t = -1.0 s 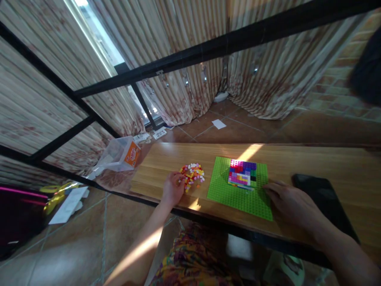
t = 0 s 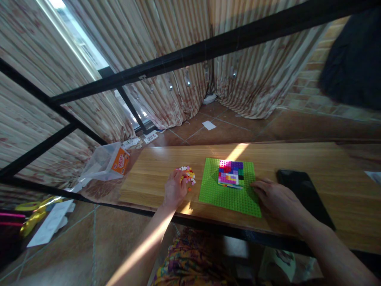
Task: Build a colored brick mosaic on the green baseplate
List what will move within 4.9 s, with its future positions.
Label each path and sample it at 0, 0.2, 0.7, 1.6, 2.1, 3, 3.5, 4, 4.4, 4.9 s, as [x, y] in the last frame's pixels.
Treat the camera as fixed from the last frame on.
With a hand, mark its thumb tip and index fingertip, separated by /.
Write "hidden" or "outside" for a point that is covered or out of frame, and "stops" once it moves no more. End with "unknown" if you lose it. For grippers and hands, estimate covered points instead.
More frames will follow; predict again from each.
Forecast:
small toy brick: [185, 180] [203, 174] [224, 169] [222, 169] [223, 170] hidden hidden hidden hidden hidden
small red brick: hidden hidden hidden hidden hidden hidden hidden [195, 169] [217, 168] [220, 167]
left hand: [185, 179]/[188, 177] [204, 175]/[208, 177] [225, 171]/[228, 173] [222, 169]/[226, 163] [226, 164]/[221, 159] [191, 172]/[196, 167] [189, 172]/[193, 173] [197, 168]/[199, 169] [216, 170]/[217, 168] [222, 169]/[221, 171]

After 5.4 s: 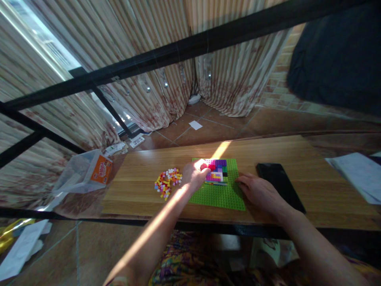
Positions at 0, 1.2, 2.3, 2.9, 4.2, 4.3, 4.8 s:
left hand: [209, 169]/[207, 171] [208, 170]/[206, 170] [208, 169]/[206, 167] [163, 182]/[165, 180] [166, 181]/[169, 180] [166, 180]/[169, 180] [176, 175]/[178, 175]

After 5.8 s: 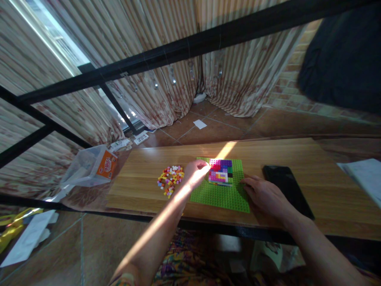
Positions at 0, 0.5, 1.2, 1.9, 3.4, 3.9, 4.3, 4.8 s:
small red brick: hidden hidden hidden hidden [170, 173] [177, 171] [205, 166] [218, 167]
left hand: [211, 167]/[210, 169] [211, 168]/[210, 170] [166, 173]/[166, 173] [166, 175]/[168, 172] [170, 174]/[172, 171] [177, 172]/[181, 170] [204, 170]/[206, 170] [218, 169]/[223, 169]

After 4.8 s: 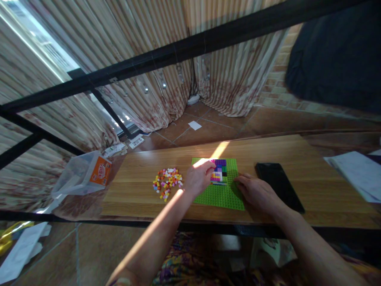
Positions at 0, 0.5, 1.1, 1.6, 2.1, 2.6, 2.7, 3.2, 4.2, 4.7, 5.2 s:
left hand: [212, 170]/[217, 169] [218, 169]/[221, 170] [217, 169]/[218, 166] [215, 170]/[217, 165] [218, 176]/[220, 169] [216, 178]/[217, 167] [211, 179]/[212, 167] [168, 186]/[169, 185] [169, 184]/[171, 183] [167, 182]/[169, 179] [166, 180]/[171, 179]

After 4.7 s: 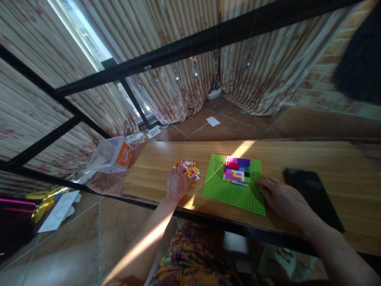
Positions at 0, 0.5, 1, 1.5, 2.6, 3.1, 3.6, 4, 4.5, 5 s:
small toy brick: hidden [183, 171] [183, 172] [219, 167] [241, 167] [241, 167] hidden hidden hidden hidden
left hand: [184, 173]/[186, 171] [183, 171]/[188, 170] [185, 172]/[188, 170] [215, 171]/[220, 169] [243, 167]/[246, 167] [241, 168]/[245, 168] [242, 170]/[245, 170] [249, 176]/[244, 168] [193, 175]/[197, 169] [171, 180]/[175, 178]

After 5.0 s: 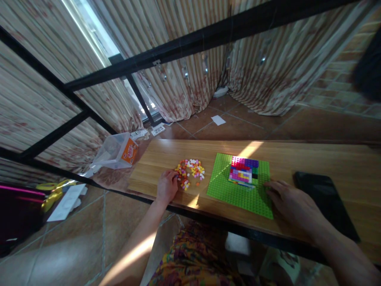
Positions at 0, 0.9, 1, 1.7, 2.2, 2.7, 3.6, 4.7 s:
small toy brick: [177, 174] [251, 172] [253, 171] [254, 168] hidden hidden hidden hidden
left hand: [175, 178]/[179, 176] [253, 173]/[255, 174] [255, 172]/[256, 173] [255, 169]/[259, 167] [257, 167]/[261, 169] [254, 173]/[258, 170] [192, 186]/[195, 174] [185, 186]/[188, 181]
right hand: [269, 190]/[264, 187] [268, 190]/[262, 187] [268, 190]/[261, 187] [268, 189]/[262, 187] [268, 189]/[262, 187] [269, 190]/[261, 188] [273, 189]/[267, 189] [200, 182]/[198, 181]

